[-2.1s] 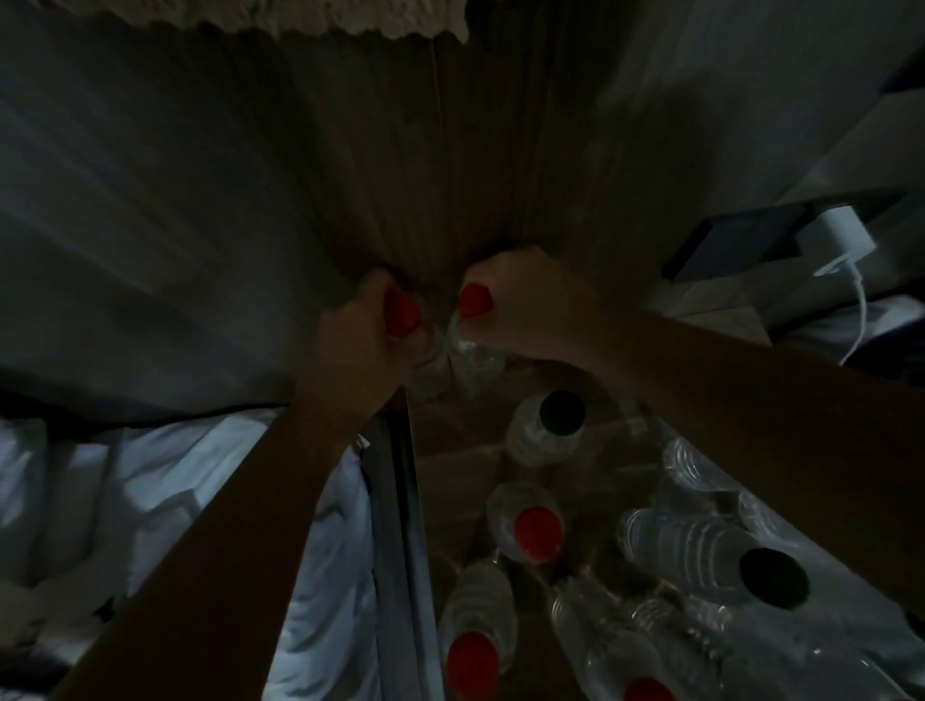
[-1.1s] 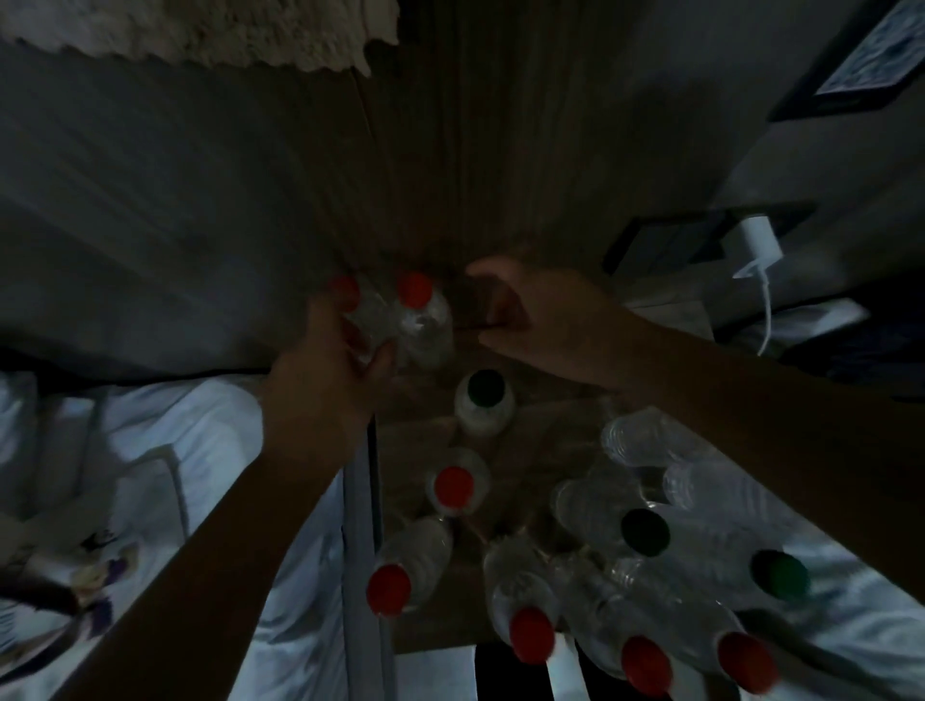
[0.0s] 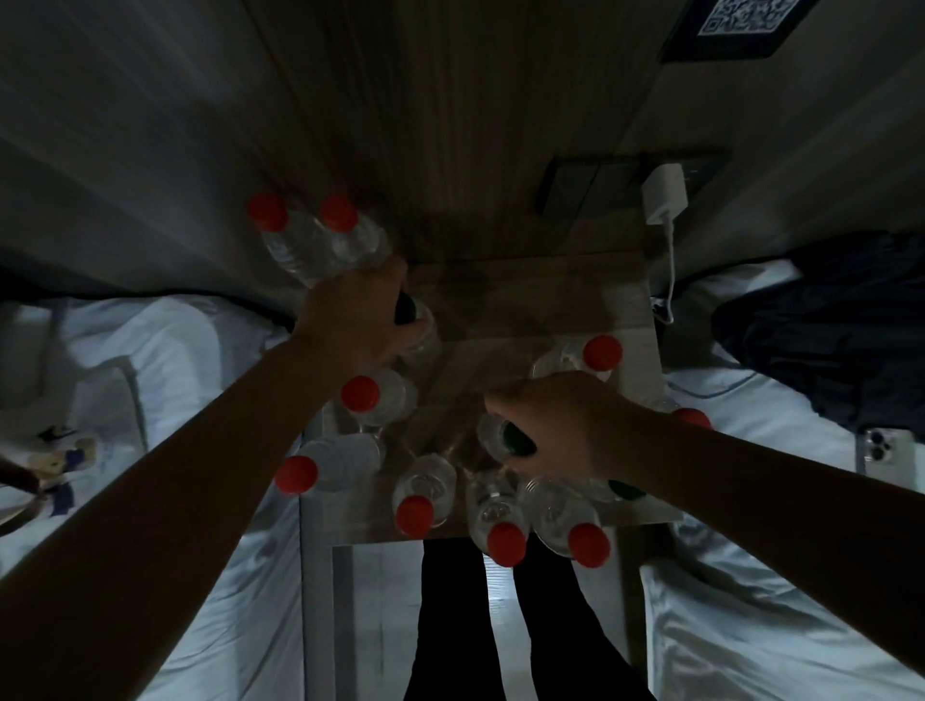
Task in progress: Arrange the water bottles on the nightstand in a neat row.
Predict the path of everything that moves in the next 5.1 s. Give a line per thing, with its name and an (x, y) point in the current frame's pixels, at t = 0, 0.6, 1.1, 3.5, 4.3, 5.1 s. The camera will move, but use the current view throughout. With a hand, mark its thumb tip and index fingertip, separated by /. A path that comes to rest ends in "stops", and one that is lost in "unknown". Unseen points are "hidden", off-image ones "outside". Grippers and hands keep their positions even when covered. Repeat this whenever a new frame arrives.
green-capped clear water bottle: (415, 327) (427, 277) (426, 245) (415, 244) stops
green-capped clear water bottle: (504, 437) (488, 287) (471, 248) (469, 238) stops
red-capped clear water bottle: (379, 396) (379, 396) (379, 396) (381, 399) (388, 403) (314, 327)
red-capped clear water bottle: (575, 361) (575, 361) (575, 361) (571, 394) (569, 381) (404, 330)
left hand: (429, 318)/(402, 288) (440, 261)/(422, 236) (430, 230)/(428, 192) (372, 400)/(357, 392) (363, 401)/(358, 346) (300, 310)/(288, 273)
right hand: (495, 455)/(482, 406) (470, 275)/(490, 259) (448, 228)/(462, 203) (558, 351)/(556, 313) (598, 373)/(598, 364) (382, 322)/(402, 277)

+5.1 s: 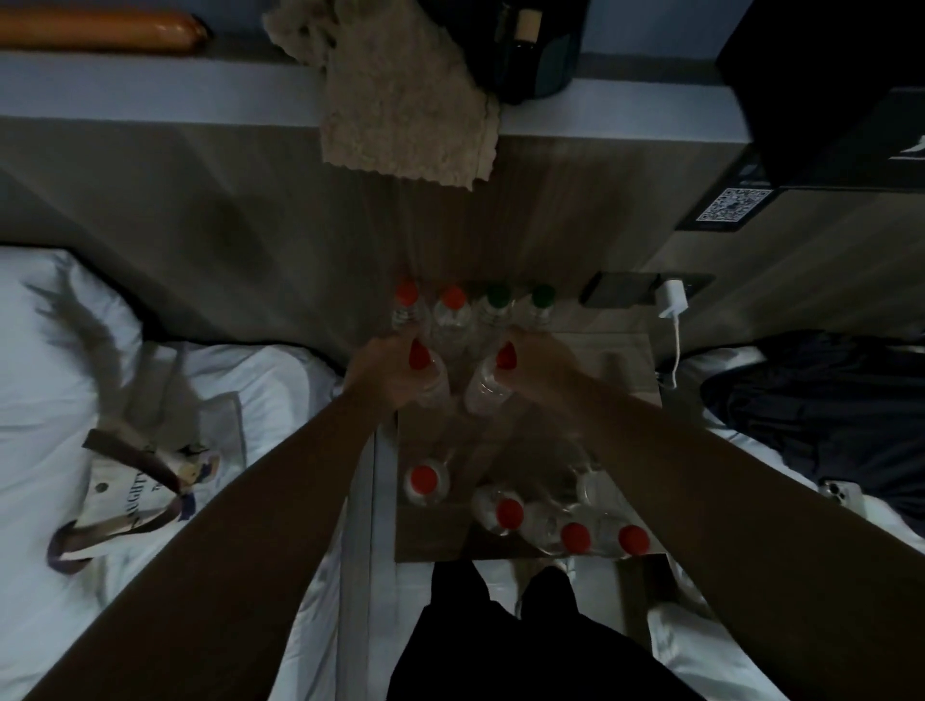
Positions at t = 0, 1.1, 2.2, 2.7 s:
red-capped clear water bottle: (428, 374) (417, 351) (411, 359) (411, 359)
red-capped clear water bottle: (491, 380) (456, 354) stops
red-capped clear water bottle: (425, 481) (425, 481) (425, 481) (506, 509)
left hand: (437, 361)/(425, 335) (432, 352)/(409, 322) (433, 368)/(382, 349) (548, 495)/(515, 471)
right hand: (490, 373)/(499, 343) (451, 350)/(464, 327) (485, 373)/(489, 358) (661, 468)/(664, 436)

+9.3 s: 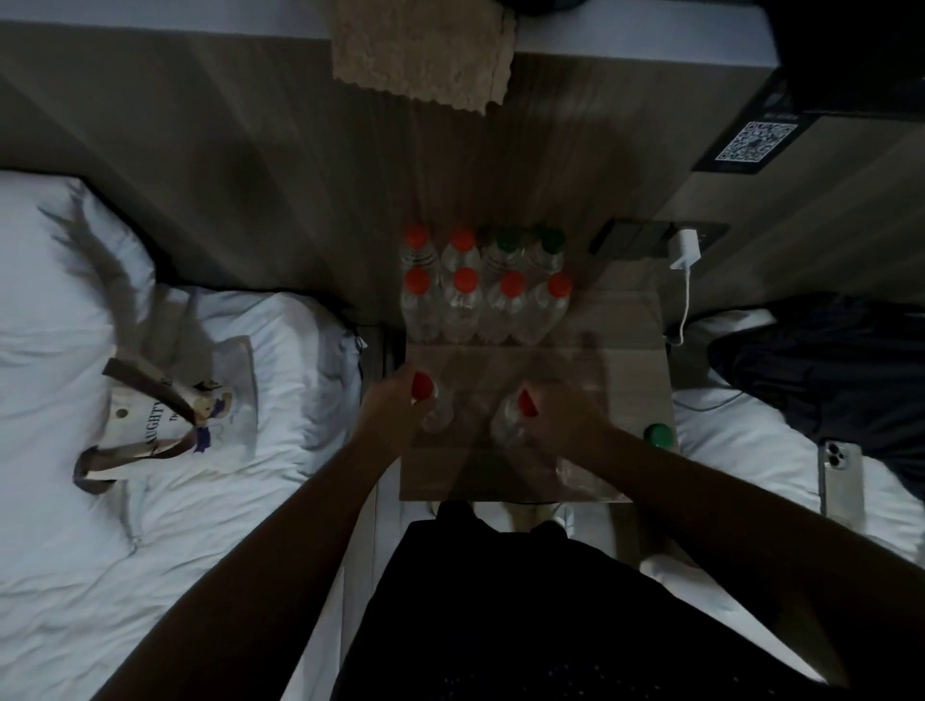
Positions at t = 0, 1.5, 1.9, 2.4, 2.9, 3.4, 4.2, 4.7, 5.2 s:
red-capped clear water bottle: (432, 400) (415, 335) (416, 335) (418, 344) stops
red-capped clear water bottle: (513, 415) (456, 342) (457, 343) stops
red-capped clear water bottle: (581, 476) (581, 476) (581, 476) (581, 476) (581, 476) (609, 467) (541, 455) (507, 399) (496, 401)
green-capped clear water bottle: (653, 437) (653, 437) (653, 437) (653, 437) (646, 452) (660, 467) (628, 466) (556, 409) (552, 399)
left hand: (434, 394)/(425, 378) (436, 338)/(410, 323) (432, 333)/(421, 324) (432, 355)/(398, 356) (577, 468)/(524, 429) (638, 495)/(612, 458) (561, 452)/(544, 454) (516, 397)/(511, 381) (524, 414)/(498, 382)
right hand: (515, 417)/(523, 404) (449, 339)/(459, 338) (453, 335)/(454, 344) (480, 377)/(491, 334) (638, 442)/(635, 415) (661, 453)/(637, 411) (620, 450)/(625, 430) (554, 401)/(565, 387) (530, 419)/(548, 383)

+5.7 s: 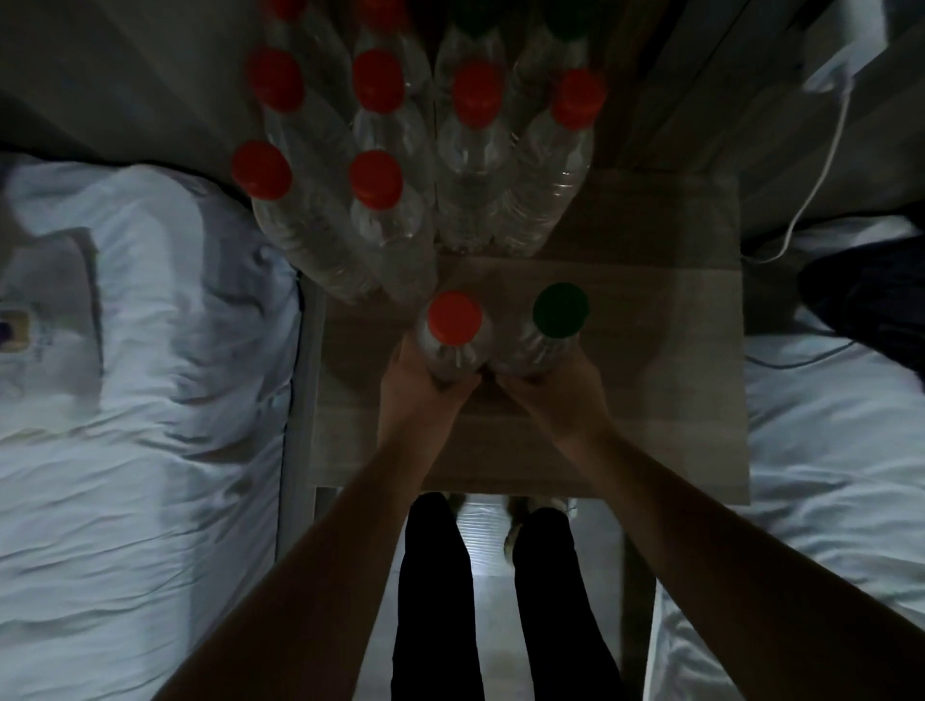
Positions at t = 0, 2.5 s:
red-capped clear water bottle: (455, 337) (487, 246)
green-capped clear water bottle: (542, 331) (546, 236)
left hand: (483, 373)/(444, 334) (310, 205)/(341, 191)
right hand: (494, 369)/(519, 339) (515, 257)/(497, 248)

